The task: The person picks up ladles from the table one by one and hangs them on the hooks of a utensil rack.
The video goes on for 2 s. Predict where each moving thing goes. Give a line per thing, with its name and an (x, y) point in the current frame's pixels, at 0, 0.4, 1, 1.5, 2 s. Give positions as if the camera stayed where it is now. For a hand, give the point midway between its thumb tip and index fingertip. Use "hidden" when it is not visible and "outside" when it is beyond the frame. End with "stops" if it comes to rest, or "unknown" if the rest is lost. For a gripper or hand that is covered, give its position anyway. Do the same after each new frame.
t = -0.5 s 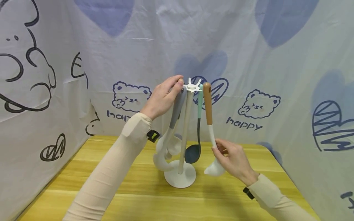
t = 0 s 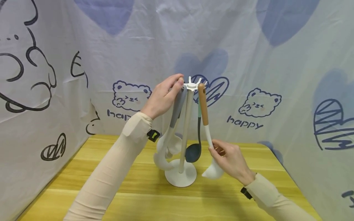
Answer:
white ladle with wooden handle: (207, 130) (204, 129) (200, 129) (199, 129) hidden
right hand: (206, 145) (202, 143) (196, 142) (195, 141) unknown

